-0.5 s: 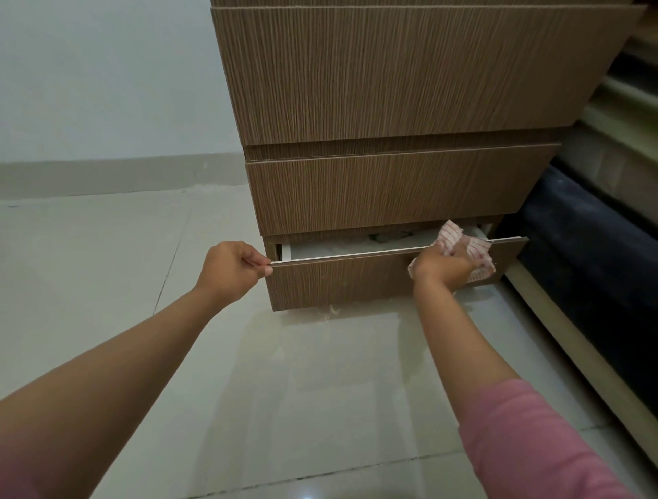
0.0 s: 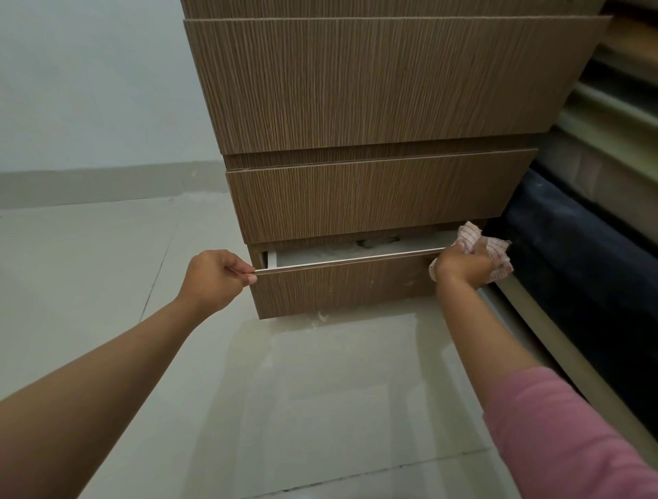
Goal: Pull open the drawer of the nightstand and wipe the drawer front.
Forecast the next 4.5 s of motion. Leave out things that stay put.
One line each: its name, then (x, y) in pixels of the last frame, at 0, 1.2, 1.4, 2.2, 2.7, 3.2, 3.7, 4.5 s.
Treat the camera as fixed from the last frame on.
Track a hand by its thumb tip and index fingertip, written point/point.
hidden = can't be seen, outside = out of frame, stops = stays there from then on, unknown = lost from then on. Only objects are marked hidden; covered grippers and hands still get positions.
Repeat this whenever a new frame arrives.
red and white striped cloth: (478, 252) (455, 253) (451, 253) (478, 266) (439, 262) (463, 263) (401, 285) (380, 289)

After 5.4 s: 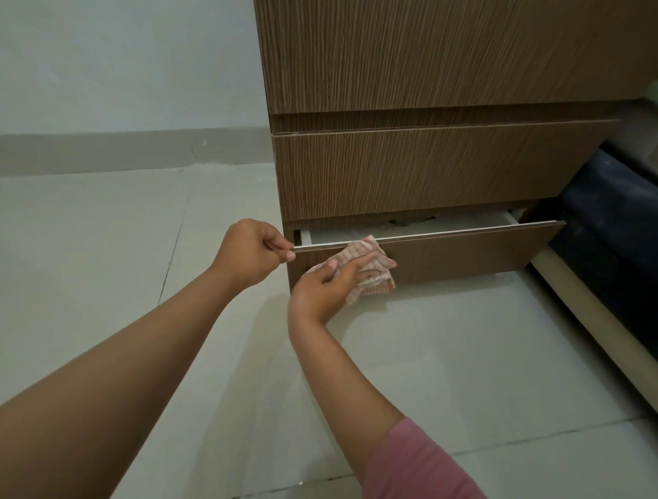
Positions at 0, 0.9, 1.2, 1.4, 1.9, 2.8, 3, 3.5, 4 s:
wood-grain drawer with white interior: (416, 257) (415, 254) (412, 253) (411, 250) (410, 244) (424, 242) (424, 242) (424, 242) hidden
red and white striped cloth: (360, 268) (333, 274) (402, 253) (414, 243) (401, 236) (368, 266) (371, 263) (422, 203) hidden
left hand: (293, 253)/(290, 246) (293, 247)/(290, 240) (291, 243)/(289, 237) (288, 240)/(286, 238) (283, 233)/(285, 231) (366, 268)/(361, 238) (364, 254)/(357, 243) (405, 173)/(405, 162) outside
right hand: (336, 259)/(378, 249) (304, 271)/(342, 254) (374, 251)/(412, 233) (391, 248)/(421, 227) (385, 245)/(406, 224) (371, 271)/(363, 249) (379, 264)/(377, 242) (434, 186)/(438, 167) unknown

